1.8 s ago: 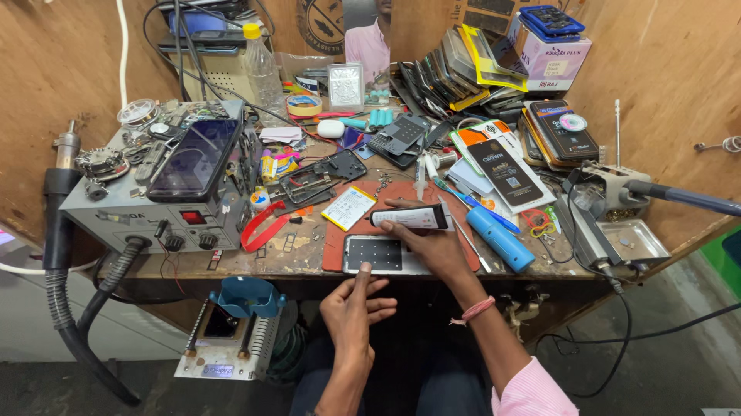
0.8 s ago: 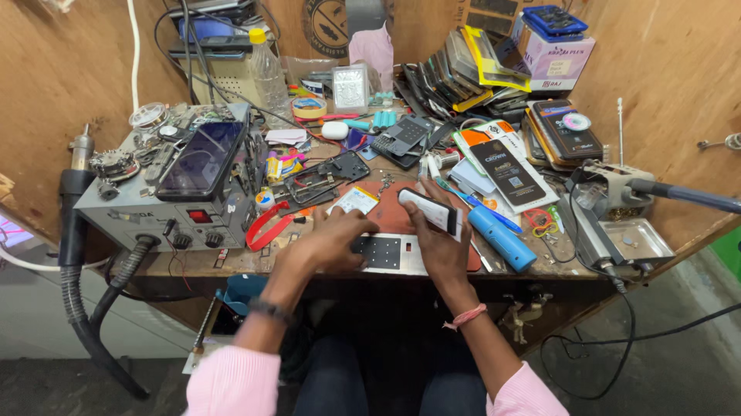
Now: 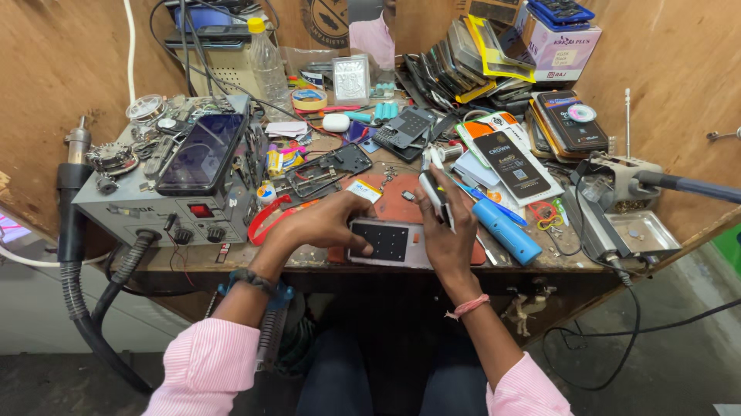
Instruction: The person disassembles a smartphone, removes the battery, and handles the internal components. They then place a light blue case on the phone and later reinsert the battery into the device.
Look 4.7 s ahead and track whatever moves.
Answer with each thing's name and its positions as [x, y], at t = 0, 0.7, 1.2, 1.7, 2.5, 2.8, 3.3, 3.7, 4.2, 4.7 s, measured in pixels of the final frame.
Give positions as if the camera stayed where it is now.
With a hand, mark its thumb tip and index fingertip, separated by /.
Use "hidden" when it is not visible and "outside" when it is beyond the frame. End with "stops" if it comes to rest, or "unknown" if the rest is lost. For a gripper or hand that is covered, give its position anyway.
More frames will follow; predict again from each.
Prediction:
silver and black phone frame: [394, 244] [405, 210] [403, 221] stops
white and black glue tube: [435, 196] [494, 189] [475, 212] [452, 195] [442, 200] [446, 204] [457, 223] [467, 235] [484, 255] [491, 265]
left hand: [369, 253]/[370, 229] [389, 206]/[385, 188] [392, 198]/[393, 195] [388, 199]/[388, 194] stops
right hand: [417, 191]/[432, 163] [480, 172]/[492, 149] [467, 198]/[458, 181] [421, 190]/[431, 171] [410, 192]/[423, 174] [412, 197]/[425, 179] [425, 214]/[437, 197] [437, 226]/[447, 213] [452, 247]/[462, 233] [459, 255]/[469, 241]

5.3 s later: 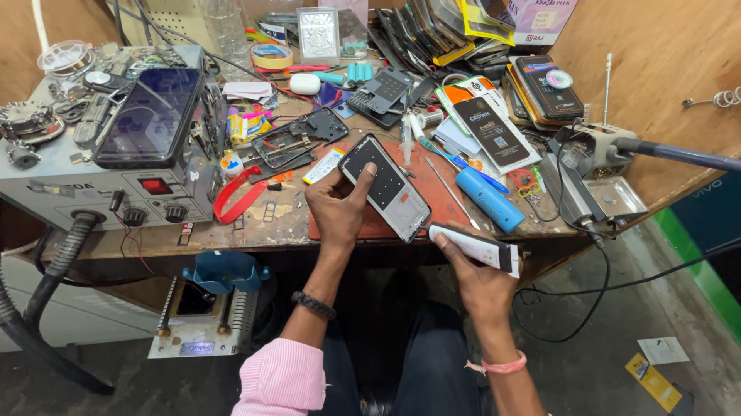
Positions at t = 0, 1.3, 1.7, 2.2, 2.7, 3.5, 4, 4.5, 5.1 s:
white and black glue tube: [474, 247] [452, 238] [443, 229] [435, 218] [430, 203] [409, 173] [405, 167] [415, 180] [431, 198]
left hand: [370, 167]/[369, 165] [371, 168]/[368, 166] [372, 169]/[369, 164] [364, 166]/[369, 168] [365, 167]/[370, 169] [320, 153]/[363, 164] [323, 156]/[359, 161] [332, 156]/[358, 161] [332, 154]/[358, 159]
right hand: [439, 240]/[450, 225] [418, 235]/[425, 216] [411, 228]/[419, 207] [400, 218]/[411, 197] [398, 207]/[405, 189] [377, 178]/[382, 166] [374, 172]/[382, 160] [383, 185]/[391, 171] [398, 203]/[404, 189]

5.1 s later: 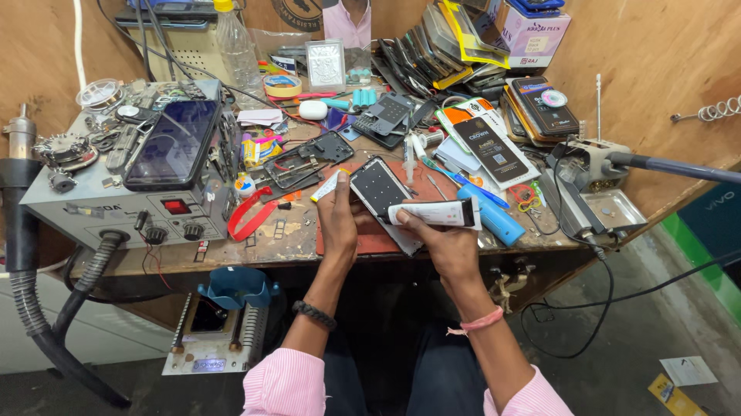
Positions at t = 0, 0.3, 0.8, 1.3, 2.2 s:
white and black glue tube: [433, 214] [442, 223] [416, 184] [402, 178] [409, 177]
right hand: [402, 219]/[408, 205] [412, 227]/[420, 210] [386, 190]/[391, 183] [374, 182]/[378, 172] [380, 180]/[381, 171]

